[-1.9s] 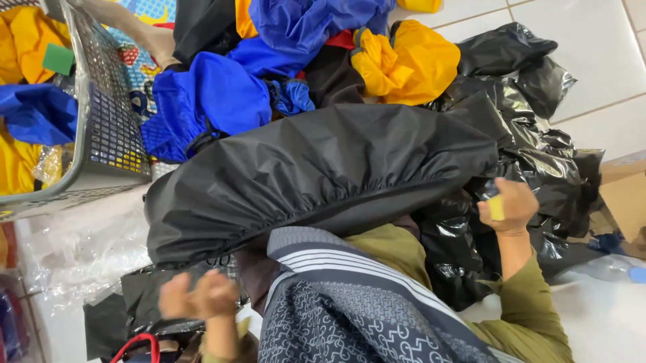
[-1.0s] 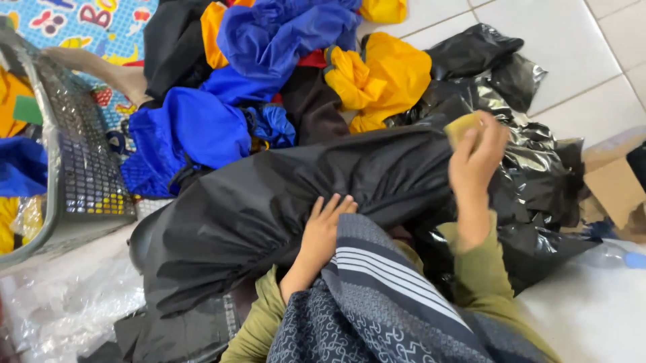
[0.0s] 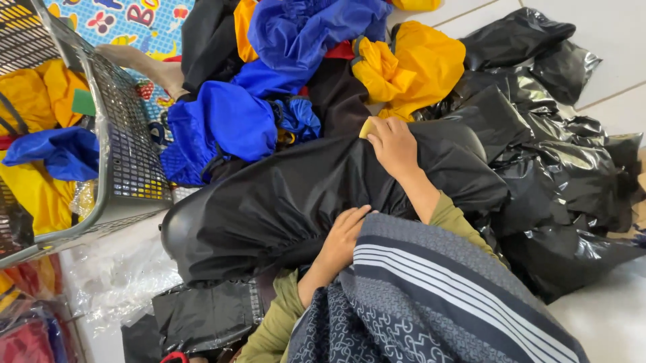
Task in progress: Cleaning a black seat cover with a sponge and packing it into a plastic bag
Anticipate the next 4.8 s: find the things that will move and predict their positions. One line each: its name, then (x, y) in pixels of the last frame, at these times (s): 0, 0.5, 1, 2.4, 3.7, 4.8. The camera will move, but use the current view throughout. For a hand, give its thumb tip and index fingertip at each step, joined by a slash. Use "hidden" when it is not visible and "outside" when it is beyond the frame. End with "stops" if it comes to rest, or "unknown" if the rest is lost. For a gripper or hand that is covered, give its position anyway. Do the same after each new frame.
black fabric seat cover: (328, 192) (331, 185) (339, 180) (343, 177) (344, 183) (353, 154)
yellow sponge: (367, 128) (313, 214) (289, 219) (255, 156) (243, 177) hidden
left hand: (369, 228)/(373, 224) (332, 232)/(333, 227) (330, 233)/(334, 224) (291, 250)/(294, 232) (252, 254)/(210, 281) (192, 228)/(127, 252)
right hand: (370, 135)/(374, 121) (318, 210)/(319, 200) (287, 216)/(289, 208) (257, 163)/(252, 148) (245, 188)/(231, 184) (584, 149)/(580, 93)

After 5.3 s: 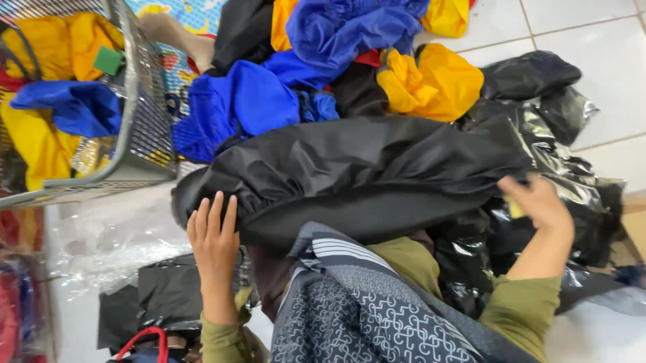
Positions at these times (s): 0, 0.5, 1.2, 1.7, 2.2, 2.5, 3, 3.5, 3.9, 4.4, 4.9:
black fabric seat cover: (353, 161) (346, 165) (342, 159) (345, 152) (346, 153) (347, 153) (342, 172) (335, 181) (339, 179) (337, 176) (326, 179)
yellow sponge: (516, 209) (465, 182) (494, 182) (492, 179) (490, 176) (514, 179) (531, 204) (459, 160) (400, 183) (425, 144) (447, 124)
left hand: (221, 226)/(230, 201) (323, 210)/(328, 198) (314, 189)/(319, 180) (315, 186)/(319, 194) (332, 191)/(329, 184) (325, 185)/(322, 182) (340, 218)/(346, 208) (390, 204)/(412, 195) (386, 194)/(413, 187) (369, 214)/(381, 200) (363, 212)/(367, 196)
right hand: (507, 176)/(530, 179) (462, 192)/(457, 172) (485, 183)/(488, 166) (470, 184)/(477, 172) (494, 172)/(492, 164) (509, 177)/(514, 165) (504, 199)/(532, 189) (460, 162)/(462, 152) (403, 186)/(413, 172) (425, 148)/(431, 137) (439, 127)/(450, 116)

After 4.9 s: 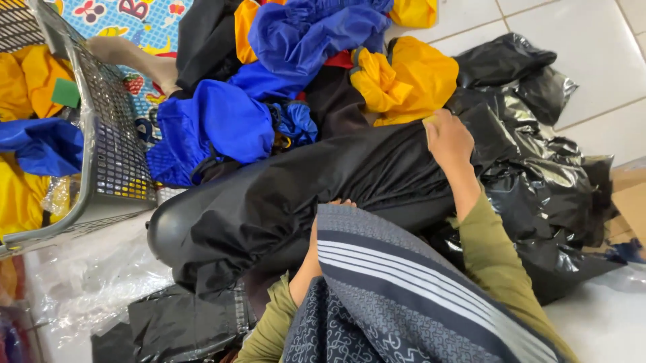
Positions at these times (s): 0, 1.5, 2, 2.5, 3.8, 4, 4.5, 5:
black fabric seat cover: (313, 192) (328, 188) (320, 188) (316, 187) (323, 180) (319, 181) (323, 178) (329, 173)
yellow sponge: (429, 122) (336, 136) (324, 151) (336, 147) (256, 180) (238, 271) (262, 241) (308, 203)
left hand: (354, 221)/(357, 204) (336, 240)/(332, 225) (340, 238)/(336, 221) (335, 236)/(330, 228) (322, 229)/(315, 228) (317, 229)/(311, 228) (307, 227)/(302, 229) (209, 274)/(173, 297)
right hand: (422, 126)/(431, 113) (329, 138)/(332, 128) (317, 154)/(319, 142) (330, 146)/(331, 136) (262, 183)/(251, 173) (236, 262)/(231, 266) (265, 235)/(254, 227) (304, 206)/(292, 202)

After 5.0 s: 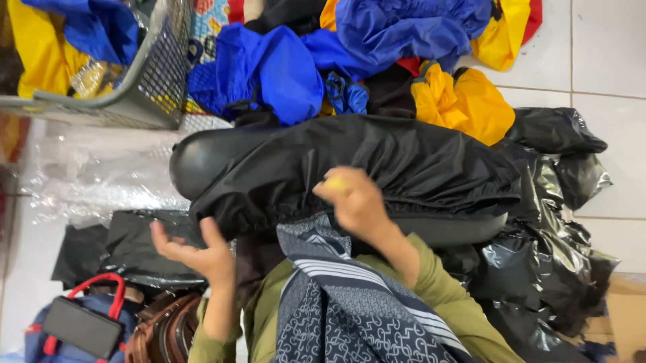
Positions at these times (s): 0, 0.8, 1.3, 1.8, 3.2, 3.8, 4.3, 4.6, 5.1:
black fabric seat cover: (363, 166) (387, 167) (382, 166) (390, 170) (365, 174) (345, 171) (353, 171) stops
yellow sponge: (336, 186) (367, 213) (384, 228) (290, 149) (464, 201) (440, 187) (457, 134) (441, 168) (479, 169)
left hand: (213, 214)/(170, 221) (368, 179)/(368, 153) (369, 202)/(372, 186) (375, 211)/(371, 198) (379, 224)/(385, 211) (382, 223)/(386, 204) (382, 220)/(382, 208) (381, 218)/(398, 206) (379, 218)/(389, 208)
right hand: (332, 187)/(322, 178) (304, 219)/(300, 223) (366, 232)/(364, 221) (296, 153)/(289, 150) (448, 196)/(466, 190) (414, 186)/(429, 174) (448, 127)/(451, 121) (437, 153)/(430, 135) (486, 147)/(483, 141)

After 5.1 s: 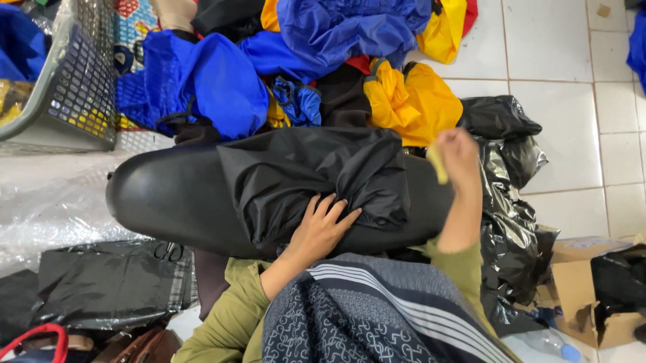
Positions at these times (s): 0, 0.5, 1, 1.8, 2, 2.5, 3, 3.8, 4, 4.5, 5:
black fabric seat cover: (315, 182) (310, 180) (293, 182) (289, 184) (302, 182) (303, 208) (283, 207) (281, 206) (289, 199) (287, 197) (283, 196)
yellow sponge: (437, 163) (395, 228) (341, 218) (353, 107) (385, 139) (367, 249) (298, 208) (332, 163) (339, 153) (323, 124) (362, 163)
left hand: (347, 223)/(356, 212) (361, 240)/(361, 214) (348, 243)/(354, 239) (334, 215)/(322, 204) (330, 227)/(325, 213) (253, 233)/(266, 217) (234, 229)/(234, 209) (237, 205)/(247, 185) (241, 206)/(229, 186) (251, 206)/(234, 189) (261, 212)/(244, 216)
right hand: (442, 141)/(438, 136) (376, 221)/(384, 176) (327, 202)/(313, 174) (355, 112)/(360, 95) (388, 132)/(396, 117) (352, 265)/(379, 271) (281, 220)/(286, 187) (304, 176)/(301, 164) (334, 157)/(337, 138) (320, 128)/(324, 115) (361, 165)/(368, 154)

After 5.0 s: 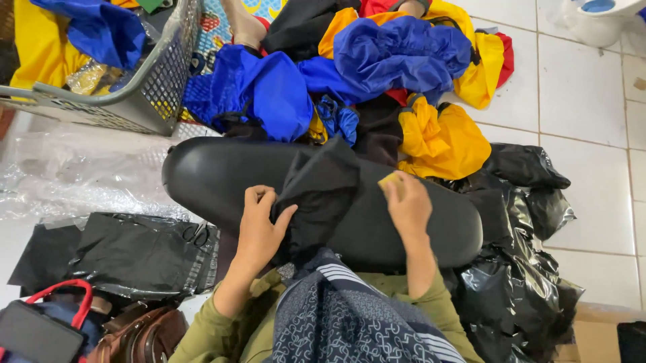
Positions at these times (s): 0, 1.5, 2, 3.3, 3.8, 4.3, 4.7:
black fabric seat cover: (315, 197) (349, 214) (346, 212) (320, 201) (332, 196) (336, 193) (336, 211)
yellow sponge: (389, 183) (417, 180) (404, 207) hidden (377, 192) (375, 177) (380, 197)
left hand: (293, 207)/(277, 208) (319, 231)/(316, 240) (357, 249)/(373, 239) (349, 229)/(357, 207) (327, 197)/(325, 176) (326, 183)/(308, 168) (330, 207)/(314, 195)
right hand: (387, 184)/(396, 175) (415, 181)/(416, 169) (388, 200)/(389, 192) (350, 204)/(351, 201) (369, 182)/(373, 185) (368, 172)/(369, 162) (382, 185)/(381, 174)

